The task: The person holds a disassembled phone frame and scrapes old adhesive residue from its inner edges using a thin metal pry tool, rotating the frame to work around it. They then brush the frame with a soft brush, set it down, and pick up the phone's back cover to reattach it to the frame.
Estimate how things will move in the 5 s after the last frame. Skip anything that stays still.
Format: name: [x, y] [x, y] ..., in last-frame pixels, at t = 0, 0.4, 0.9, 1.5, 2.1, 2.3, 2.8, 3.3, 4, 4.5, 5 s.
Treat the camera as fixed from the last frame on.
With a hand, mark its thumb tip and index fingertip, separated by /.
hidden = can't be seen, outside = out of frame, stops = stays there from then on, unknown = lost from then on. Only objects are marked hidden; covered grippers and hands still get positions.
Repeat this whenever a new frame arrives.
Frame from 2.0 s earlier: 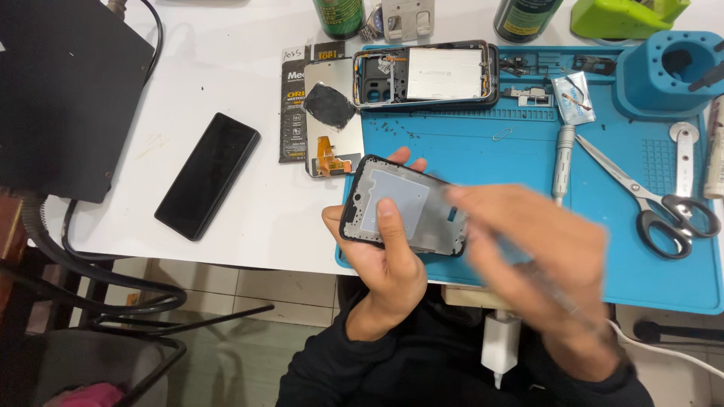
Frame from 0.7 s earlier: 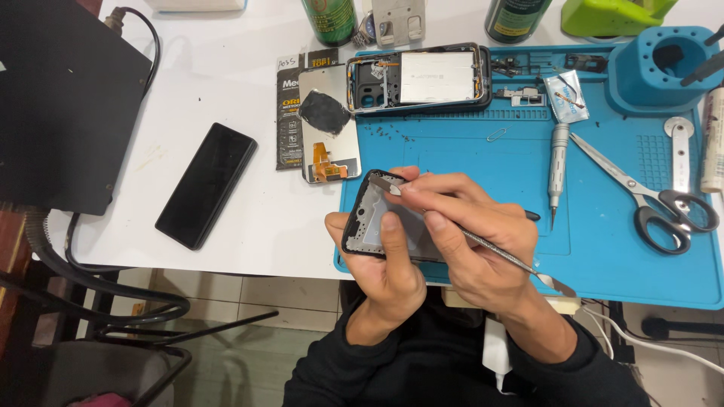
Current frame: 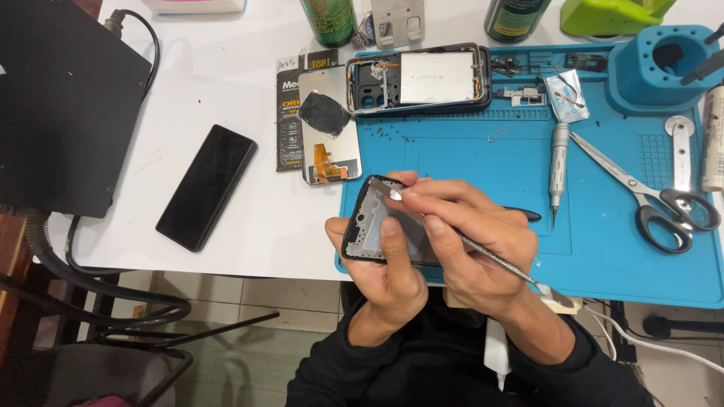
thin metal pry tool: [473, 244] [463, 250] [471, 242] [473, 244] [468, 265] [473, 254] [472, 253] [470, 258] [456, 281] [480, 258] [466, 273]
right hand: [430, 215]/[414, 194] [415, 231]/[402, 210] [431, 215]/[415, 195] [432, 222]/[416, 201] [422, 229]/[411, 206] [429, 226]/[416, 204] [427, 237]/[414, 213] [424, 234]/[410, 213] [408, 233]/[410, 206] [440, 218]/[444, 183] [416, 242]/[417, 211]

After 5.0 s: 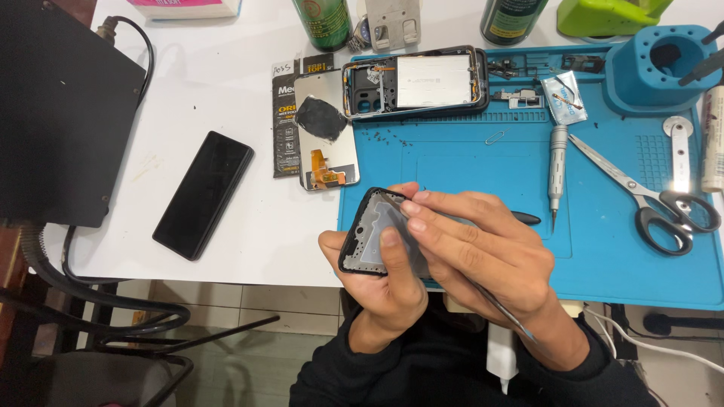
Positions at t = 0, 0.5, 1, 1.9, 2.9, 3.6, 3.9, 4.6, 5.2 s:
thin metal pry tool: [466, 278] [471, 290] [471, 294] [478, 314] [475, 301] [483, 263] [486, 262] [489, 274] [490, 274]
right hand: [415, 247]/[416, 216] [411, 251]/[410, 220] [409, 252]/[408, 220] [419, 243]/[415, 217] [418, 238]/[418, 218] [433, 224]/[429, 201] [435, 223]/[431, 201] [438, 231]/[451, 209] [445, 227]/[452, 209]

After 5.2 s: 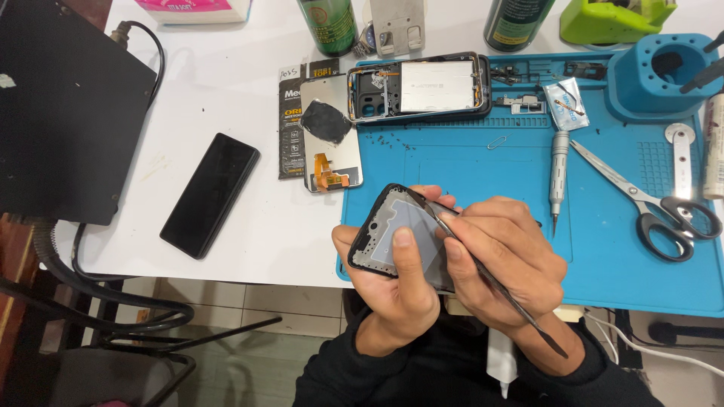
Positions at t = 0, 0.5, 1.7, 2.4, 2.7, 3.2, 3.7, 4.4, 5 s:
black-edged gray phone frame: [413, 240] [412, 235] [412, 235] [417, 234] [417, 234] [417, 234] [416, 232] [419, 233] [407, 224]
thin metal pry tool: [491, 277] [504, 272] [507, 266] [514, 268] [511, 269] [515, 255] stops
left hand: [410, 228]/[387, 228] [406, 222]/[385, 223] [405, 225]/[387, 225] [410, 221]/[392, 220] [410, 219]/[391, 219] [411, 221]/[391, 220] [410, 218]/[390, 215] [413, 219]/[394, 214] [397, 213]/[380, 209]
right hand: [447, 230]/[453, 212] [447, 223]/[451, 204] [445, 224]/[450, 202] [457, 218]/[458, 200] [454, 218]/[457, 201] [457, 216]/[456, 194] [462, 215]/[461, 194] stops

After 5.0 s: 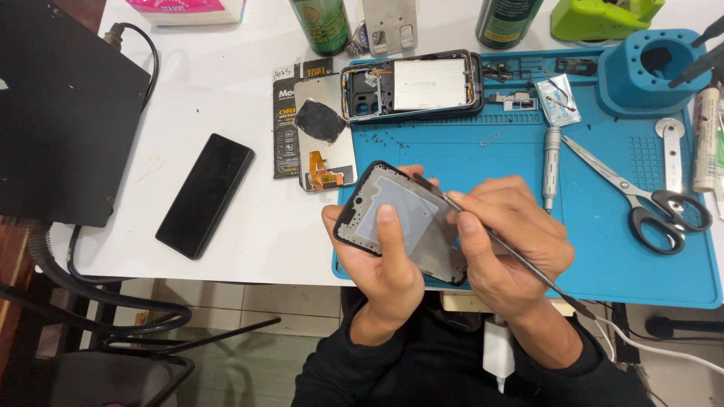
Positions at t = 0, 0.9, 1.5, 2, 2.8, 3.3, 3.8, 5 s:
thin metal pry tool: [507, 246] [505, 262] [486, 257] [496, 265] [509, 259] [503, 262] [496, 259] [495, 261]
left hand: [392, 210]/[376, 207] [395, 209]/[377, 205] [407, 206]/[387, 203] [401, 206]/[382, 207] [407, 206]/[385, 206] [403, 207]/[381, 207] stops
right hand: [460, 208]/[457, 191] [449, 212]/[452, 193] [439, 209]/[446, 189] [444, 211]/[443, 189] [446, 207]/[446, 182] [446, 212]/[444, 186] stops

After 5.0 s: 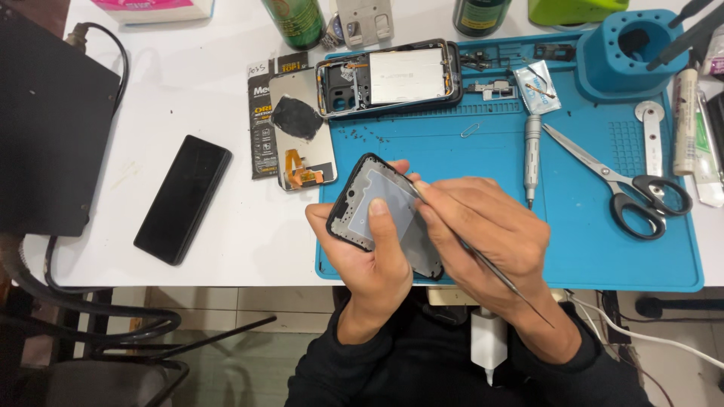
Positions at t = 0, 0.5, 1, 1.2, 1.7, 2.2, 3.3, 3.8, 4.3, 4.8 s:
thin metal pry tool: [478, 254] [489, 258] [484, 254] [502, 249] [503, 260] [506, 259] [522, 286] [530, 289] [536, 293] [538, 292]
left hand: [383, 202]/[360, 205] [384, 203]/[361, 205] [383, 203]/[358, 205] [383, 203]/[357, 205] [379, 202]/[355, 207] [381, 200]/[359, 206] [389, 199]/[363, 203] [380, 196]/[354, 200] [375, 196]/[349, 197] [375, 195]/[350, 194]
right hand: [423, 206]/[421, 183] [426, 206]/[426, 185] [421, 207]/[422, 182] [450, 209]/[447, 185] [445, 219]/[441, 194] [450, 220]/[446, 195] [473, 236]/[469, 219] [481, 247]/[476, 227] [487, 255]/[482, 235] [489, 256]/[482, 234]

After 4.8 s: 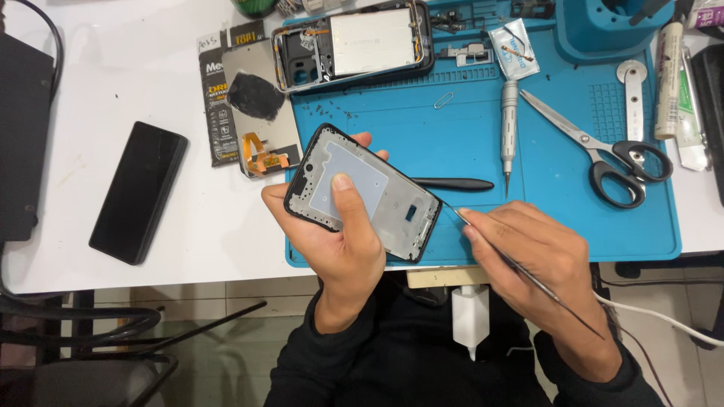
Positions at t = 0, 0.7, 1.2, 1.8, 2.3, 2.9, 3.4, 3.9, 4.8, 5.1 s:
black-edged gray phone frame: [363, 193] [362, 195] [364, 195] [366, 199] [367, 200] [367, 195] [363, 181] [361, 178] [361, 181] [368, 187]
thin metal pry tool: [519, 267] [525, 266] [522, 267] [523, 267] [519, 273] [514, 275] [508, 279] [499, 283] [508, 278] [488, 291]
left hand: [347, 177]/[321, 177] [346, 180]/[318, 179] [351, 183]/[321, 184] [356, 186]/[325, 194] [362, 185]/[329, 196] [361, 181]/[326, 186] [351, 158]/[312, 141] [347, 154]/[320, 148] [352, 159]/[318, 156] [364, 173]/[333, 189]
right hand: [469, 233]/[462, 211] [472, 232]/[469, 212] [470, 234]/[468, 211] [469, 231]/[468, 215] [461, 233]/[458, 219] [467, 235]/[462, 213] [463, 236]/[459, 213] [456, 239]/[453, 212] [463, 230]/[463, 219] [452, 236]/[457, 229]

